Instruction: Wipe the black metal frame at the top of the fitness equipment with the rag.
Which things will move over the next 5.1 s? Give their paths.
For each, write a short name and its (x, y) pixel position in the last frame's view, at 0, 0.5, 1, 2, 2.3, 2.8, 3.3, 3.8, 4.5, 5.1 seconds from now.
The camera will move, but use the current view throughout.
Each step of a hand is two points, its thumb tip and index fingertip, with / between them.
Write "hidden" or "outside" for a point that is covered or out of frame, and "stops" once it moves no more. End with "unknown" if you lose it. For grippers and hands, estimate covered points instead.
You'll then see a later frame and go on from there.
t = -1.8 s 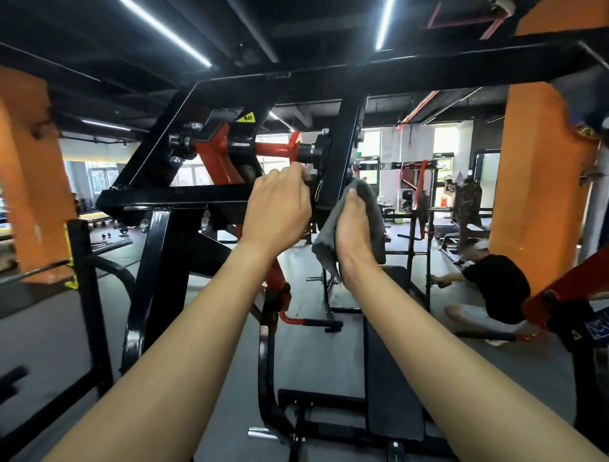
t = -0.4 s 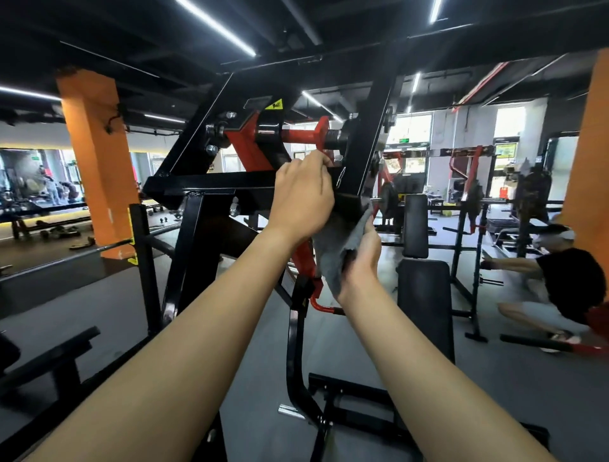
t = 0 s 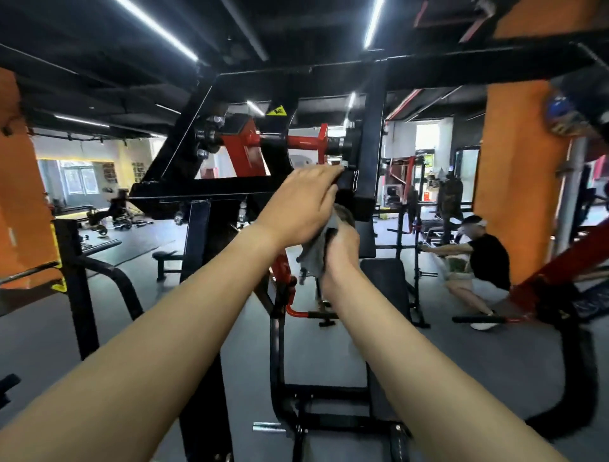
gray rag: (320, 243) (328, 214) (286, 177) (307, 197) (308, 191) (308, 192) (287, 200) (272, 216) (338, 210) (312, 220)
left hand: (332, 186)/(339, 167) (258, 180)/(265, 171) (232, 187)/(241, 177) (236, 187)/(240, 178) (238, 185)/(240, 178) (242, 188)/(243, 180) (243, 197)/(243, 180) (247, 196)/(245, 181) (250, 195)/(245, 173) (248, 194)/(246, 173)
right hand: (329, 205)/(316, 211) (308, 205)/(315, 206) (269, 196)/(277, 190) (303, 170)/(316, 180) (306, 183)/(318, 165) (305, 197)/(313, 183) (262, 213)/(268, 212) (255, 212)/(266, 216) (309, 201)/(316, 201) (315, 199)/(322, 201)

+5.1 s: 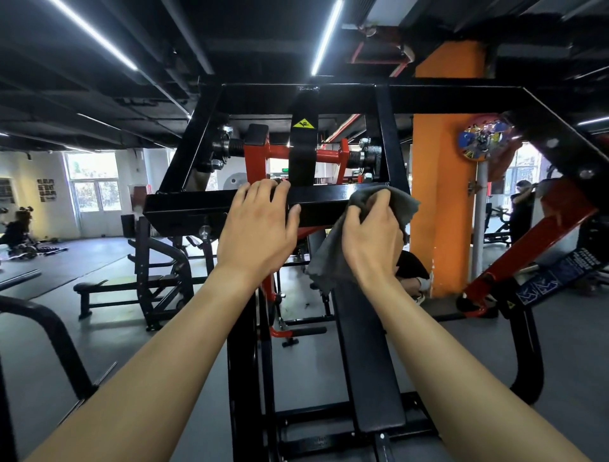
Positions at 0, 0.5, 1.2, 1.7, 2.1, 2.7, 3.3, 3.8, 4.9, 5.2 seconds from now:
gray rag: (356, 229) (330, 209) (261, 193) (248, 188) (279, 190) (240, 185) (176, 189) (179, 205) (165, 258) (169, 268)
left hand: (292, 204)/(282, 184) (284, 203)/(283, 183) (192, 203)/(194, 184) (193, 205)/(193, 185) (196, 207)/(191, 183) (191, 206)/(191, 182) (129, 207)/(154, 210) (125, 207)/(156, 212) (148, 200)/(160, 210) (147, 199)/(160, 211)
right hand: (360, 208)/(366, 210) (313, 200)/(319, 203) (224, 197)/(222, 195) (228, 191)/(228, 187) (258, 197)/(264, 193) (222, 224)/(211, 191) (172, 237)/(141, 197) (192, 235)/(168, 216) (158, 236)/(162, 232) (158, 233)/(159, 230)

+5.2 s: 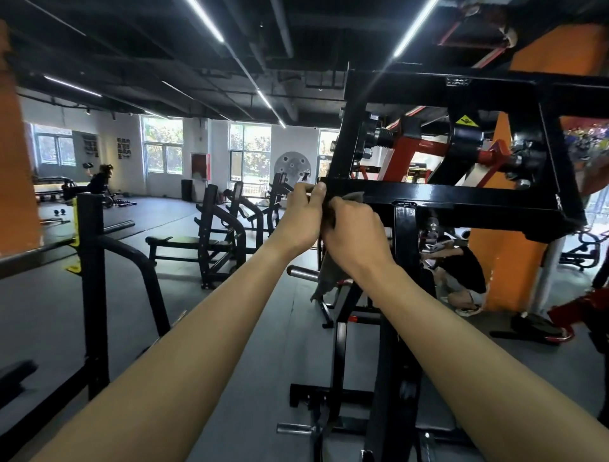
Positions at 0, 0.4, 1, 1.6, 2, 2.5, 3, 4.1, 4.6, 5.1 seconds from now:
gray rag: (333, 248) (334, 276) (336, 247) (372, 247) (376, 224) (342, 180) (335, 180) (347, 138) (346, 114) (363, 87)
left hand: (321, 182)/(322, 193) (319, 182)/(320, 191) (321, 179)/(313, 201) (347, 195)/(337, 175) (340, 184)/(335, 174) (323, 157)/(333, 158) (309, 147)/(294, 132) (333, 152)/(345, 141) (342, 119)/(346, 131) (355, 95)/(360, 100)
right hand: (329, 214)/(327, 211) (332, 234)/(326, 229) (348, 221)/(343, 217) (379, 215)/(383, 209) (380, 173)/(389, 171) (343, 153)/(339, 138) (362, 157)/(350, 148) (368, 159)/(345, 140) (361, 135)/(348, 120) (378, 108)/(363, 85)

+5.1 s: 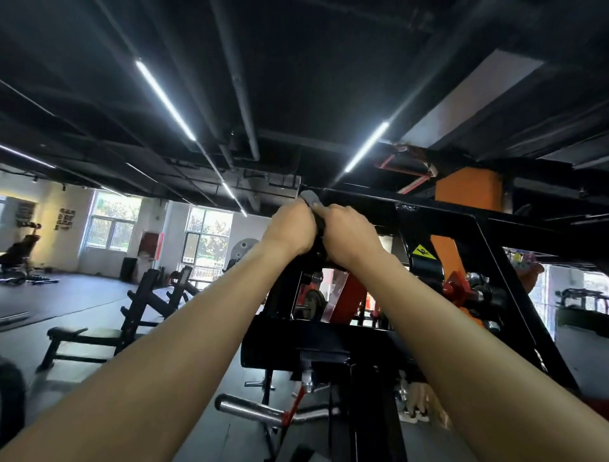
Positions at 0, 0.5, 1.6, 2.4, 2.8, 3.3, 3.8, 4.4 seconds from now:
gray rag: (313, 204) (312, 203) (344, 208) (372, 215) (347, 208) (338, 207) (326, 220) (304, 243)
left hand: (305, 211)/(310, 215) (302, 206)/(299, 217) (331, 200)/(339, 172) (363, 206)/(375, 181) (338, 202)/(346, 179) (325, 201)/(329, 171) (314, 233)/(306, 194) (302, 282)/(291, 233)
right hand: (329, 226)/(313, 202) (329, 222)/(310, 198) (366, 209)/(365, 210) (377, 213)/(383, 204) (380, 222)/(380, 220) (380, 224)/(384, 221) (357, 212)/(360, 221) (320, 270)/(320, 269)

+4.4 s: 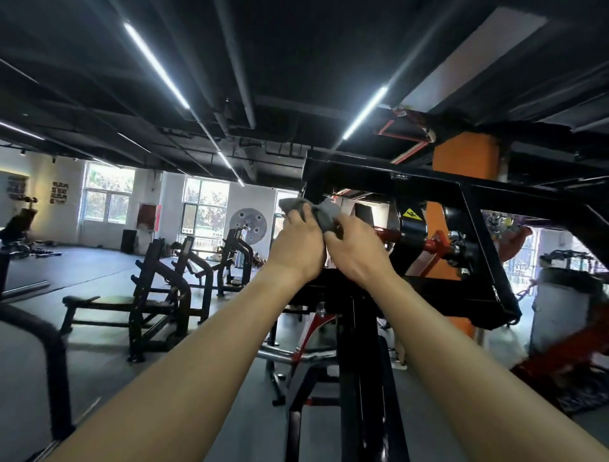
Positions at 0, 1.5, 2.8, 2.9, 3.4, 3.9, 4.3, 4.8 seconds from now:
gray rag: (314, 211) outside outside outside outside outside outside outside
left hand: (313, 243)/(302, 203) outside/(370, 441) (354, 409)/(352, 399) (332, 408)/(338, 400) (227, 447)/(247, 451) outside outside outside
right hand: (328, 233)/(328, 232) (478, 445)/(493, 438) (359, 407)/(358, 389) (344, 430)/(350, 394) (328, 437)/(310, 450) outside outside outside

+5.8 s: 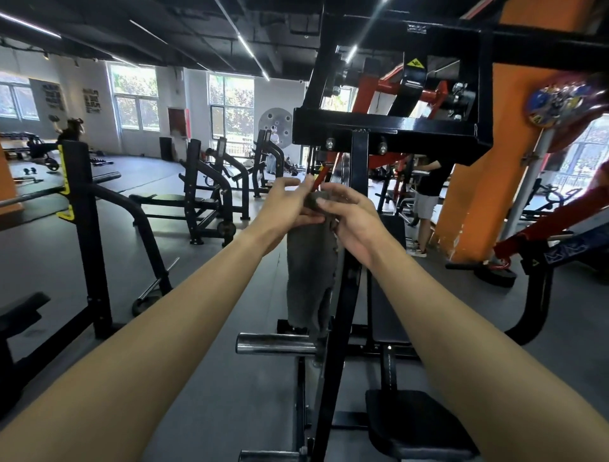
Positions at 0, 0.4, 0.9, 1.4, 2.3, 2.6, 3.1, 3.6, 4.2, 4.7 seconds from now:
gray rag: (310, 262) (329, 240) (329, 225) (361, 201) (358, 140) (355, 148) (355, 157) (355, 179) (354, 170) (355, 156)
left hand: (313, 183)/(306, 186) (320, 226)/(324, 224) (322, 202)/(323, 210) (362, 177)/(353, 171) (355, 145)/(357, 165) (355, 146)/(363, 165) (353, 156)/(362, 158) (348, 178)/(356, 189) (344, 168)/(344, 178) (359, 164)/(351, 170)
right hand: (319, 206)/(318, 192) (347, 204)/(344, 188) (379, 203)/(376, 203) (373, 196)/(370, 179) (367, 145)/(367, 156) (365, 151)/(368, 163) (363, 159)/(365, 165) (357, 182)/(362, 184) (364, 168)/(364, 174) (372, 164)/(360, 171)

